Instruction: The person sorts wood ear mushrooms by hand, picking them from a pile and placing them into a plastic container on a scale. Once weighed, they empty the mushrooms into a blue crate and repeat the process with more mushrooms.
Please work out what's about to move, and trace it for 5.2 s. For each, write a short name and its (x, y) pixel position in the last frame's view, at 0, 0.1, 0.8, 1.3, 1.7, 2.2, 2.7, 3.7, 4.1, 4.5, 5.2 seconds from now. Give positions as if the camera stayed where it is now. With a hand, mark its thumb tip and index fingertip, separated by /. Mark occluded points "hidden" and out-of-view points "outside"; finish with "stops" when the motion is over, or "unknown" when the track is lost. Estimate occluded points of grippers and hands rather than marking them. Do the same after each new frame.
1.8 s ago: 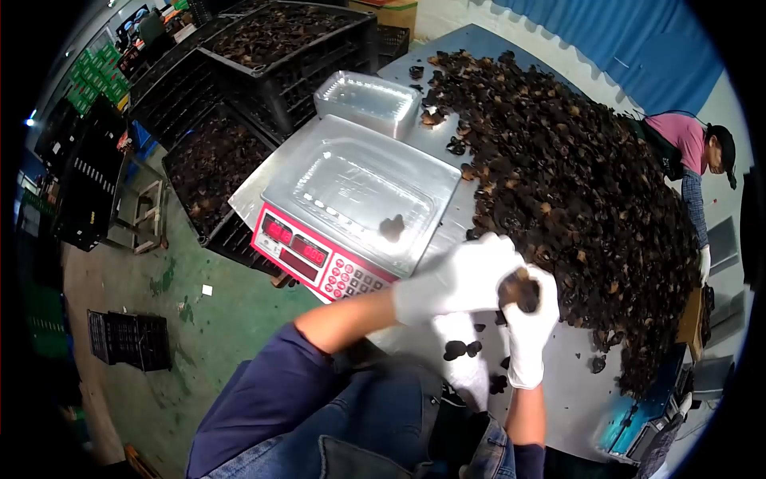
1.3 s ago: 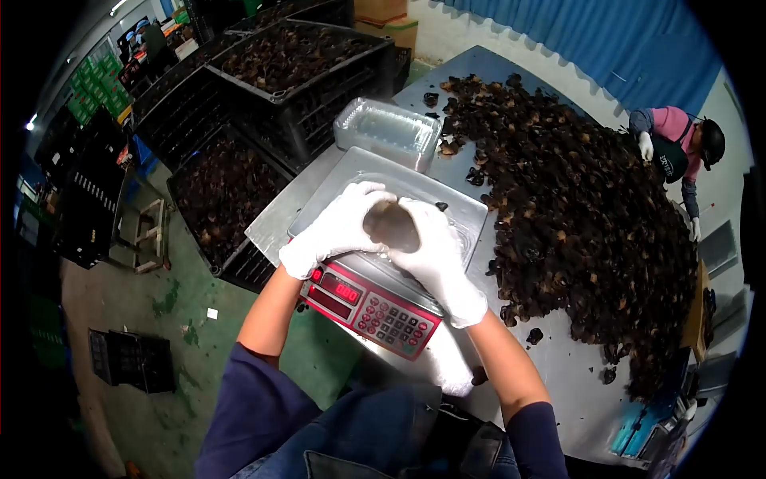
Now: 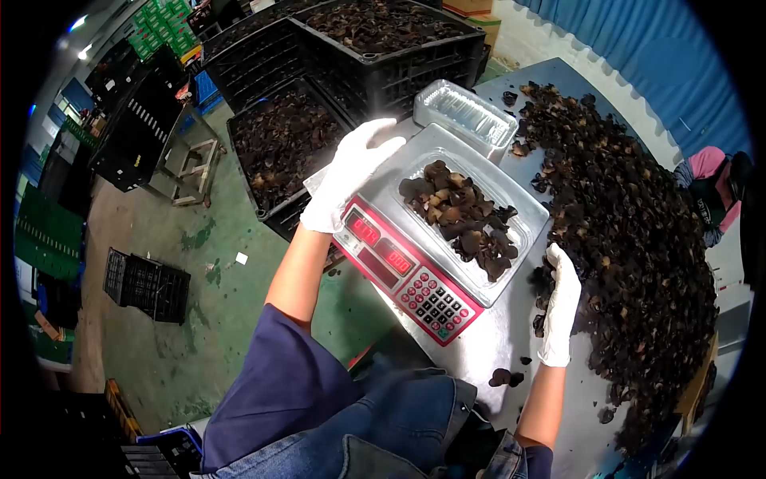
clear plastic container: (464, 213) (464, 213) (464, 213) (464, 213) (464, 213) (461, 216) (489, 243) (575, 478) outside (590, 472) (590, 472)
clear plastic container: hidden hidden hidden hidden hidden hidden hidden hidden hidden (481, 122) (507, 136)
left hand: (401, 143)/(393, 123) (406, 150)/(395, 130) (503, 323)/(518, 300) (535, 328)/(540, 320) (495, 218)/(508, 204) (437, 164)/(446, 141) (460, 187)/(453, 172) (480, 126)/(484, 122) (461, 122)/(464, 117) (477, 120)/(476, 119) (506, 142)/(518, 139)
right hand: (564, 260)/(552, 248) (559, 262)/(550, 249) (603, 315)/(604, 307) (580, 315)/(585, 310) (575, 306)/(573, 307) (545, 440)/(555, 428) (559, 272)/(543, 259) outside outside (511, 405)/(551, 391) (520, 373)/(536, 362)

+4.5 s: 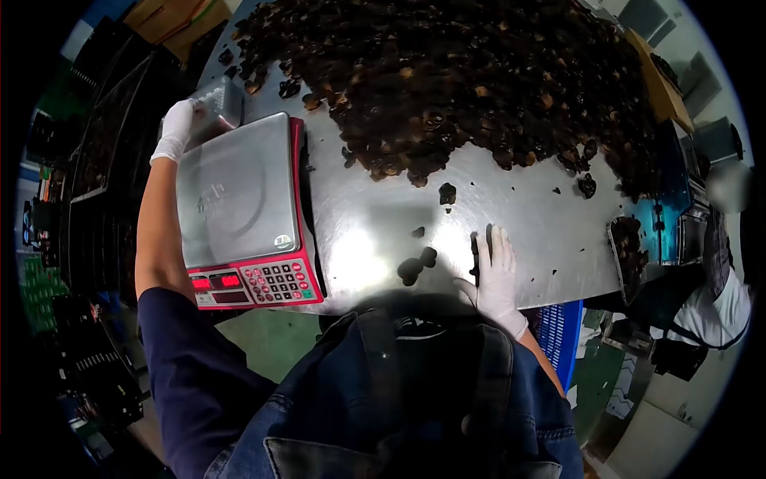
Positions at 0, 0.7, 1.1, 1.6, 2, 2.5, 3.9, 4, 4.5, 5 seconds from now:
clear plastic container: (213, 105) (193, 115) (208, 204) stops
handful of wood ear mushrooms: hidden (419, 252) (427, 250) (438, 245) (351, 216) (216, 196) (205, 202) stops
left hand: (200, 114)/(200, 114) (182, 131)/(182, 120) (288, 264)/(283, 230) (427, 252)/(427, 234) (340, 234)/(339, 207) (209, 215)/(197, 196) (357, 147)/(358, 143) (349, 149)/(351, 143) (212, 205)/(204, 190) (400, 234)/(389, 213)
right hand: (458, 279)/(482, 234) (423, 252)/(426, 230) (462, 237)/(475, 208) (441, 262)/(444, 228) (353, 227)/(345, 210) (280, 125)/(285, 92) (439, 207)/(439, 182) (414, 198)/(408, 177) (520, 319)/(523, 309) (440, 222)/(450, 183)

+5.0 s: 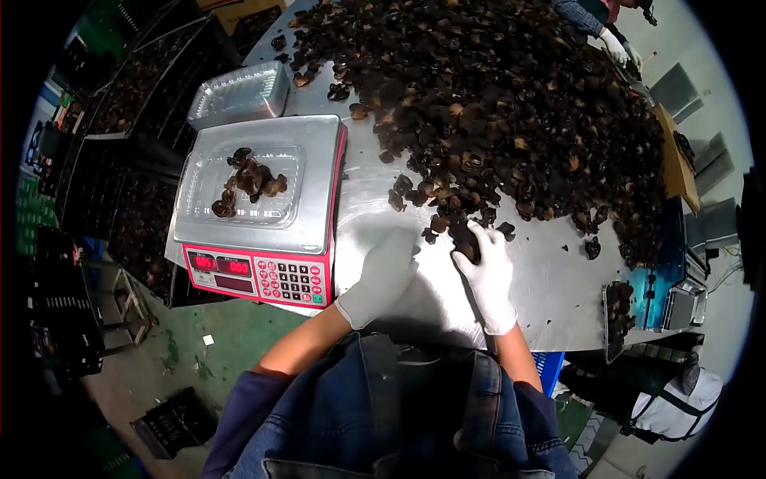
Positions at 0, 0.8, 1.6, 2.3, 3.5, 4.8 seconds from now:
handful of wood ear mushrooms: (466, 243) (490, 273) (488, 249) (444, 260) hidden hidden
left hand: (421, 260)/(414, 238) (463, 258)/(467, 244) (419, 260)/(428, 250) (213, 175)/(207, 165) (399, 217)/(403, 205) (430, 252)/(430, 235)
right hand: (459, 256)/(477, 223) (512, 284)/(508, 262) (494, 259)/(498, 241) (416, 274)/(422, 253) (488, 234)/(496, 210) (498, 165)/(514, 137)

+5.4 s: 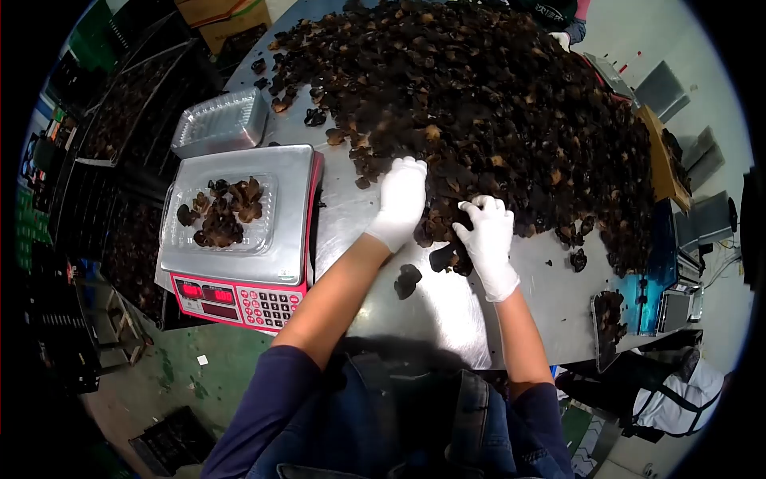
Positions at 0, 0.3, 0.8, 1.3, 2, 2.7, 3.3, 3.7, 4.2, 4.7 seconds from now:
handful of wood ear mushrooms: hidden hidden hidden hidden (401, 294) (401, 294) (413, 301) (414, 294) (449, 295) (457, 292)
left hand: (412, 183)/(417, 177) (403, 196)/(410, 190) (389, 260)/(390, 237) (389, 252)/(387, 231) (465, 336)/(480, 315) (374, 279)/(376, 265) (415, 333)/(406, 263) (409, 312)/(396, 255) (430, 314)/(440, 269) (442, 289)/(446, 274)
right hand: (463, 218)/(465, 208) (492, 237)/(491, 231) (458, 264)/(469, 240) (445, 239)/(444, 214) (509, 290)/(512, 283) (401, 238)/(399, 235) (457, 307)/(479, 274) (468, 265)/(467, 258) (448, 322)/(476, 259) (457, 295)/(458, 274)

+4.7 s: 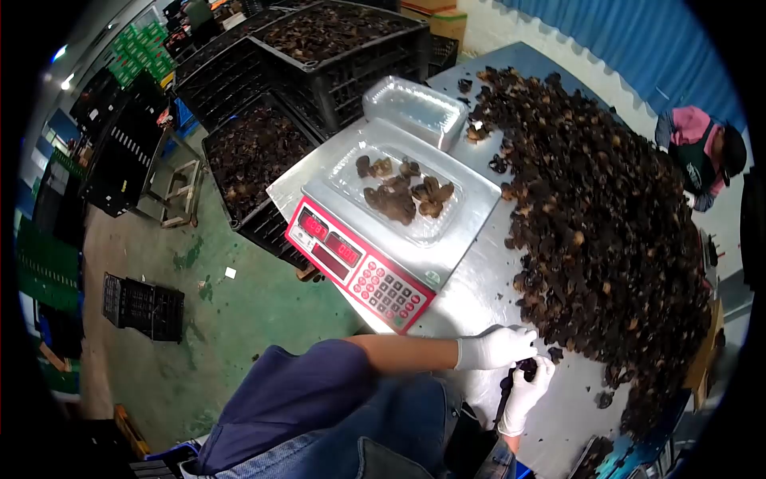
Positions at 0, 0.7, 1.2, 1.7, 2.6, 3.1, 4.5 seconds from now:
handful of wood ear mushrooms: (525, 369) (379, 163) (392, 178) (392, 178) hidden hidden hidden
handful of wood ear mushrooms: hidden hidden hidden hidden (531, 344) (531, 344) (408, 189)
left hand: (516, 361)/(527, 351) (372, 179)/(377, 147) (397, 194)/(395, 149) (536, 306)/(544, 299) (524, 309)/(529, 305) (488, 363)/(518, 323) (397, 168)/(395, 145)
right hand: (521, 371)/(534, 356) (385, 170)/(397, 145) (535, 355)/(545, 345) (546, 324)/(561, 312) (561, 353)/(572, 345) (557, 355)/(560, 355) (419, 210)/(427, 170)

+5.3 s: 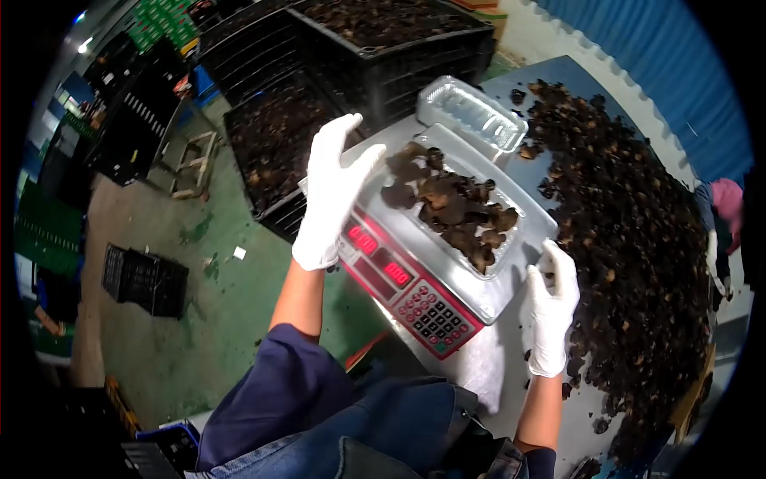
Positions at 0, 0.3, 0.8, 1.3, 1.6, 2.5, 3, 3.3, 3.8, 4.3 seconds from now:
clear plastic container: (455, 210) (455, 210) (460, 214) (552, 338) (548, 452) (572, 473) stops
clear plastic container: hidden hidden hidden hidden hidden hidden (462, 109) (470, 113) (452, 215) (452, 214)
left hand: (381, 154)/(360, 121) (388, 179)/(389, 129) (400, 193)/(417, 148) (517, 316)/(544, 283) (550, 434)/(577, 409) (464, 122)/(470, 121) (454, 122)/(460, 120) (464, 114)/(466, 112) (449, 264)/(488, 252) (540, 363)/(557, 352)
right hand: (526, 271)/(543, 245) (529, 276)/(542, 249) (539, 277)/(557, 257) (593, 380)/(585, 362) outside/(556, 469) (569, 457)/(584, 455) (572, 381)/(583, 375) (532, 387)/(550, 375) (519, 462)/(526, 457) (579, 373)/(582, 374)

